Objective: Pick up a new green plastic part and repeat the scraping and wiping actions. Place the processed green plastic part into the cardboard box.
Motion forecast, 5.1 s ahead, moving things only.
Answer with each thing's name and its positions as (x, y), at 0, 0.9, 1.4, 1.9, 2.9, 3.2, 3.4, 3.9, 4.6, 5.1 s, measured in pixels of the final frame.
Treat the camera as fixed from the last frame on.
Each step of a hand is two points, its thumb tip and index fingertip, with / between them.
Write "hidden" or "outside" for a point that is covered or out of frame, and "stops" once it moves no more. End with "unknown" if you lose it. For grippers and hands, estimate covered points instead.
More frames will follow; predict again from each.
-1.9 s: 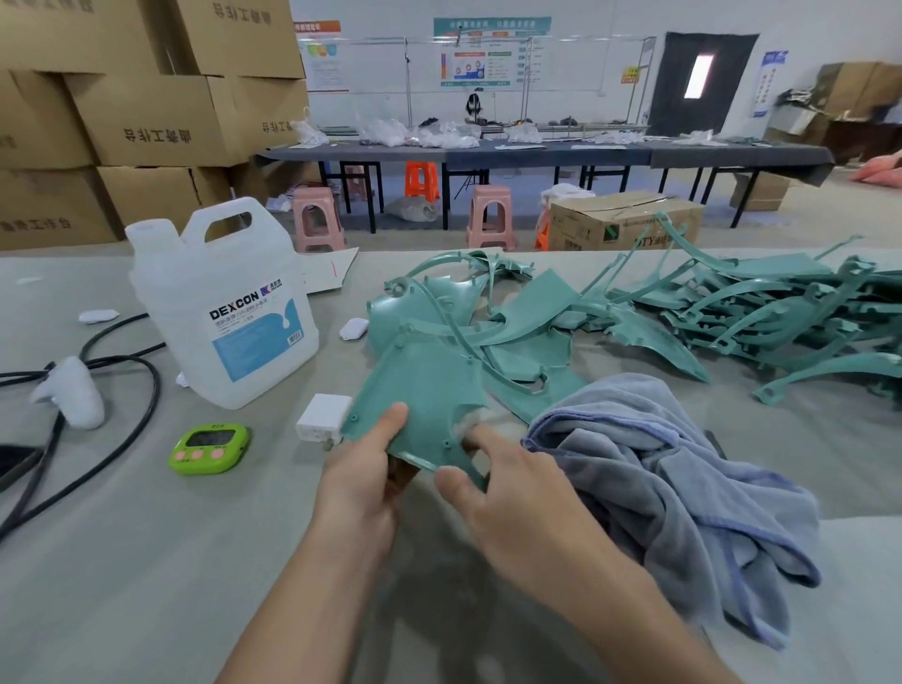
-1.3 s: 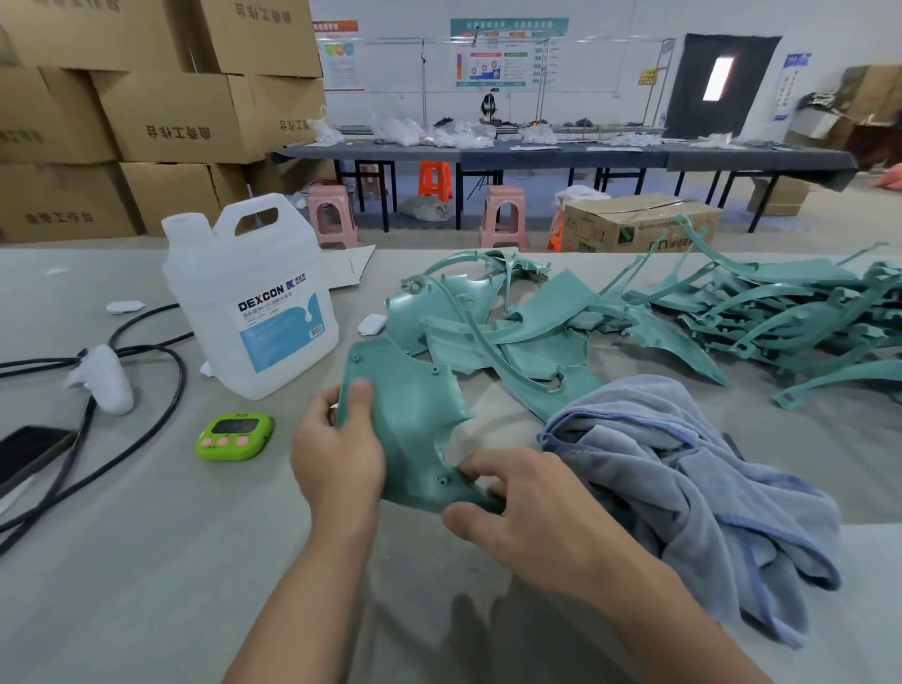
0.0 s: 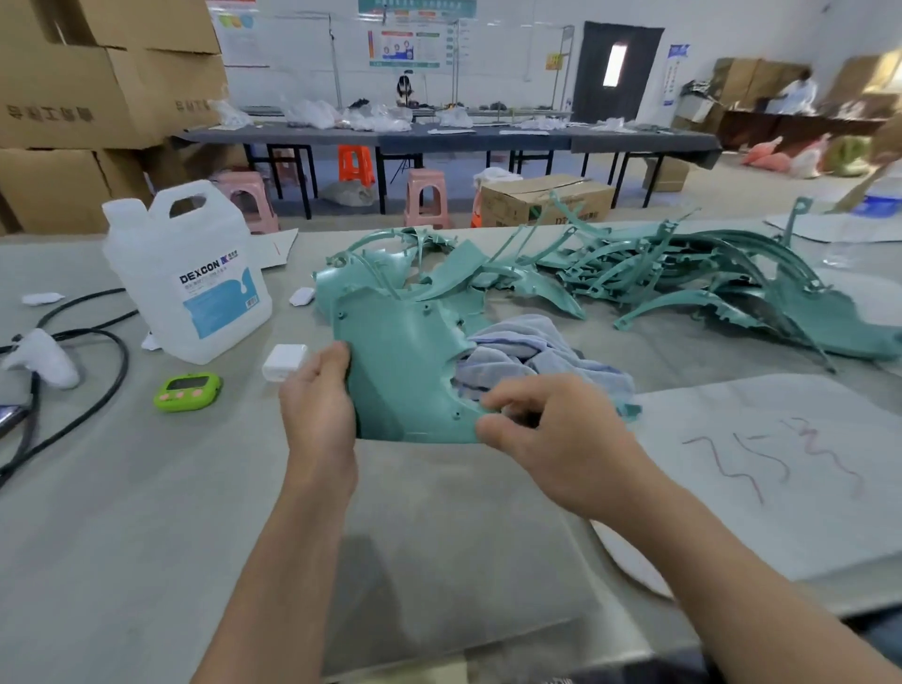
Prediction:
green plastic part: (409, 367) outside outside hidden hidden hidden hidden hidden hidden hidden
green plastic part: (457, 320) (457, 320) (457, 320) (457, 320) (444, 278) (392, 324) (377, 346) (329, 318) (410, 347) (438, 389)
blue-gray cloth: (536, 360) (536, 360) (536, 360) (535, 364) (514, 346) (514, 346) (514, 346) (501, 357) (480, 290) (480, 290)
yellow-handled scraping knife: (566, 345) (566, 345) (566, 345) (566, 345) (566, 345) (566, 345) (566, 345) (566, 345) (574, 356) (579, 362)
left hand: (347, 348)/(368, 360) outside outside (493, 346)/(504, 363) (387, 363)/(383, 350) (385, 334)/(381, 324) (378, 353)/(375, 340) (342, 335)/(326, 309) (394, 367)/(404, 347) (396, 426)/(428, 383)
right hand: (477, 422)/(489, 431) outside outside (546, 403)/(519, 384) (450, 232)/(450, 226) (456, 316)/(445, 310) (441, 342)/(429, 347) (479, 398)/(465, 358) (539, 342)/(538, 342) (583, 361)/(599, 374)

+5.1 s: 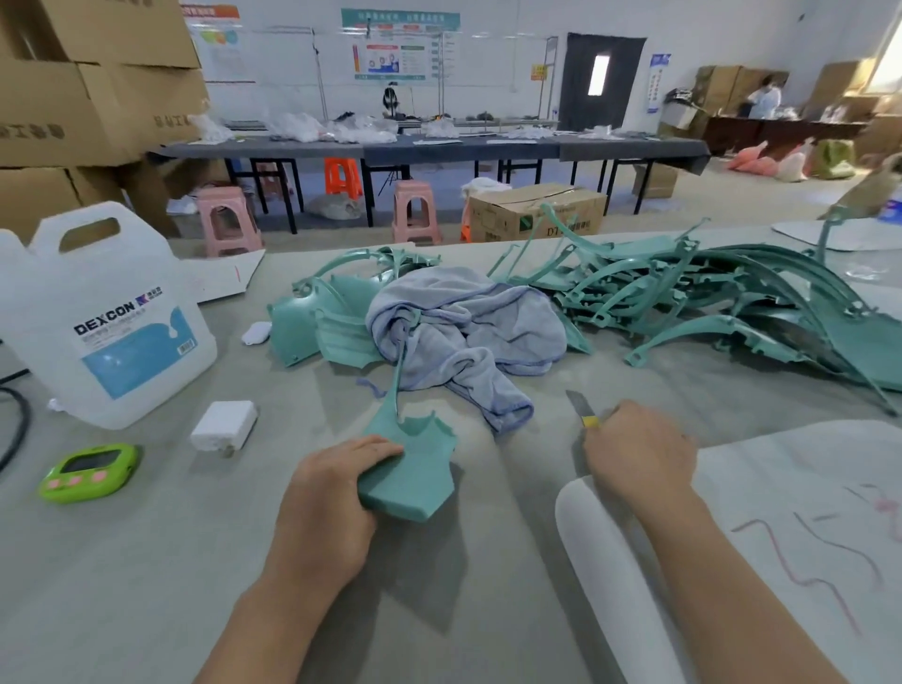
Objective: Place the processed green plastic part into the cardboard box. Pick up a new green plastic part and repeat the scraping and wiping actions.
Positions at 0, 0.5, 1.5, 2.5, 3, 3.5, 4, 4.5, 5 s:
green plastic part: (411, 458) (409, 441) (392, 435) (392, 431) (358, 432) (355, 438) (355, 437) (340, 432) (350, 439)
yellow-handled scraping knife: (589, 419) (541, 385) (444, 454) (490, 420) (446, 375) (432, 403) (453, 410) (423, 424) (426, 428)
left hand: (355, 516)/(398, 453) (364, 486)/(386, 432) (365, 469)/(376, 428) (364, 462)/(372, 424) (342, 467)/(347, 407) (339, 465)/(347, 417) (341, 464)/(348, 415) (333, 465)/(332, 413) (339, 472)/(347, 422)
right hand: (592, 412)/(612, 426) (544, 399)/(541, 410) (461, 469)/(456, 474) (499, 433)/(487, 448) (456, 395)/(438, 409) (444, 419)/(455, 445) (462, 419)/(472, 443) (430, 436)/(439, 458) (430, 443)/(436, 470)

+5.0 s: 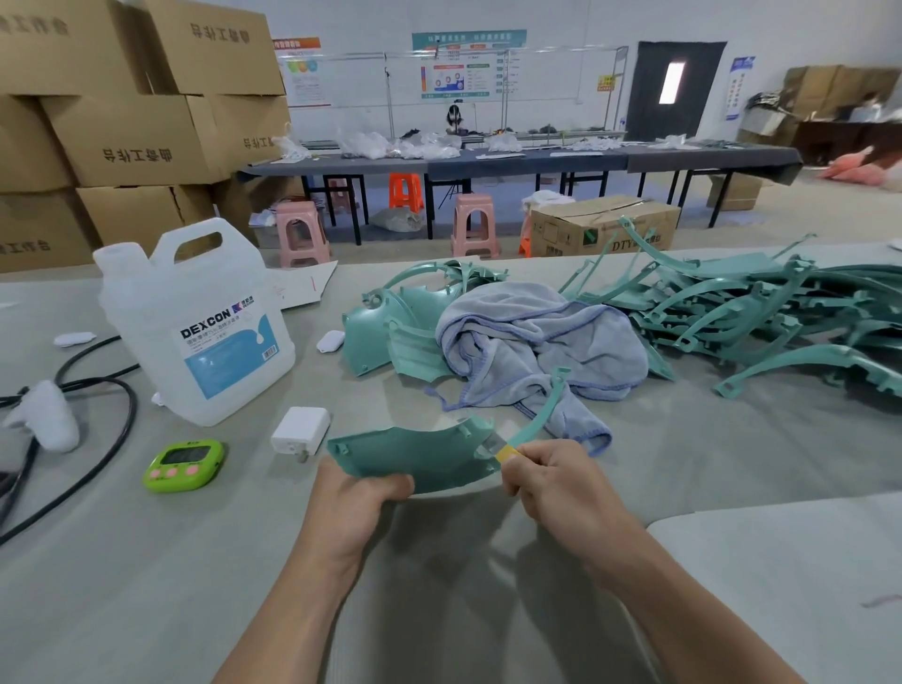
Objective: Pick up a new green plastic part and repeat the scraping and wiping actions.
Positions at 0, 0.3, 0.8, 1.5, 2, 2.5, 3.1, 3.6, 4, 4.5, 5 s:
green plastic part: (420, 456) (424, 458) (422, 461) (414, 463) (392, 442) (387, 440) (382, 437) (390, 444) (384, 440) (377, 433) (385, 426)
yellow-handled scraping knife: (505, 453) (518, 457) (530, 455) (603, 419) (610, 386) (605, 401) (493, 428) (532, 416) (544, 421) (535, 416) (464, 450)
left hand: (412, 490)/(421, 439) (414, 492)/(423, 438) (400, 497)/(417, 465) (385, 504)/(385, 481) (372, 470)/(386, 422) (368, 445)/(374, 433) (361, 442)/(365, 433) (369, 443)/(372, 433) (362, 443)/(368, 433) (353, 437)/(356, 430) (362, 434)/(368, 422)
right hand: (504, 468)/(511, 498) (524, 468)/(549, 494) (531, 459)/(543, 476) (610, 423)/(617, 447) (610, 399)/(621, 430) (607, 409)/(609, 445) (491, 441)/(506, 463) (529, 423)/(532, 456) (534, 433)/(562, 470) (527, 430)/(534, 466) (454, 473)/(491, 497)

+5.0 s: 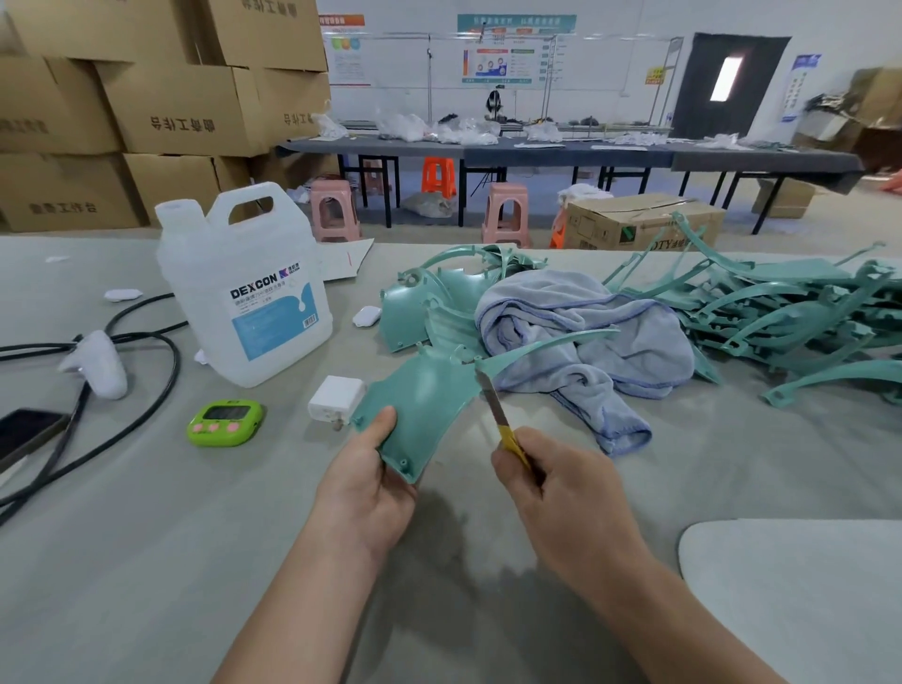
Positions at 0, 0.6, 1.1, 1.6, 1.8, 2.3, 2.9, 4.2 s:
green plastic part: (423, 402) (440, 406) (439, 410) (432, 412) (433, 414) (438, 403) (427, 393) (477, 417)
yellow-handled scraping knife: (506, 432) (539, 411) (554, 410) (516, 434) (603, 398) (565, 407) (472, 495) (563, 410)
left hand: (401, 407)/(406, 396) (413, 413)/(425, 407) (418, 417)/(432, 409) (417, 416)/(429, 412) (410, 418)/(418, 406) (414, 409)/(427, 394) (406, 407)/(410, 401) (456, 431)/(457, 399)
right hand: (493, 454)/(531, 481) (533, 422)/(564, 462) (542, 423)/(567, 461) (510, 452)/(537, 481) (592, 408)/(598, 442) (548, 420)/(568, 454) (472, 502)/(500, 518) (531, 428)/(526, 441)

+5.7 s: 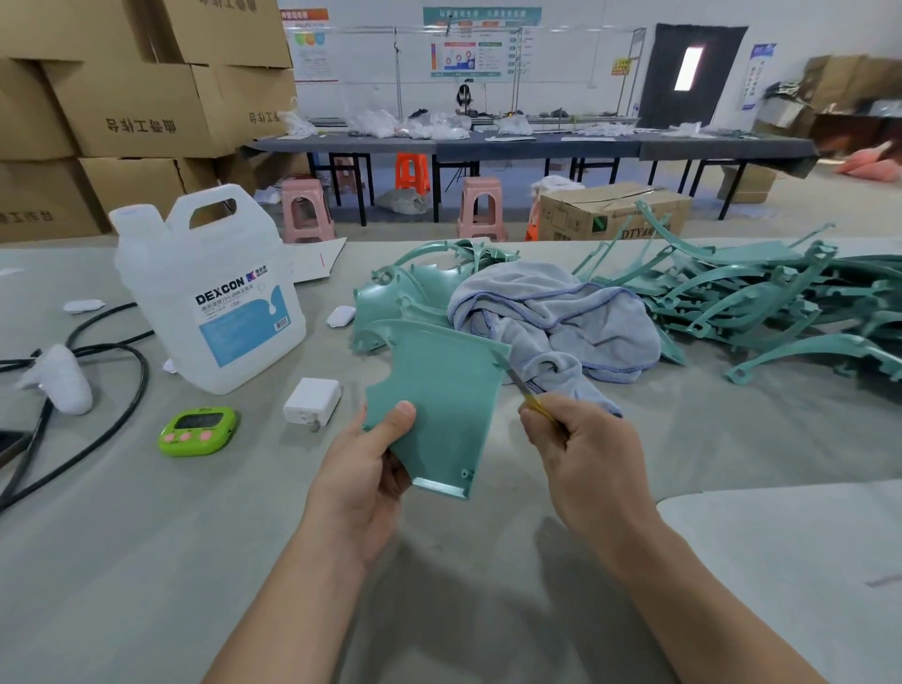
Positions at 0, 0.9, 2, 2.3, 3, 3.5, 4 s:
green plastic part: (437, 399) (416, 392) (452, 407) (475, 414) (490, 402) (474, 435) (585, 477)
yellow-handled scraping knife: (531, 399) (495, 489) (609, 453) (609, 453) (609, 453) (609, 453) hidden
left hand: (413, 408)/(418, 387) (395, 404)/(398, 385) (427, 418)/(417, 388) (429, 410)/(443, 387) (502, 495)/(517, 414) (420, 421)/(426, 450) (514, 430)/(554, 464)
right hand: (529, 411)/(550, 442) (499, 482)/(483, 480) (607, 377)/(606, 396) (496, 435)/(484, 414) (500, 416)/(489, 415) (514, 434)/(489, 425) (651, 453)/(621, 453)

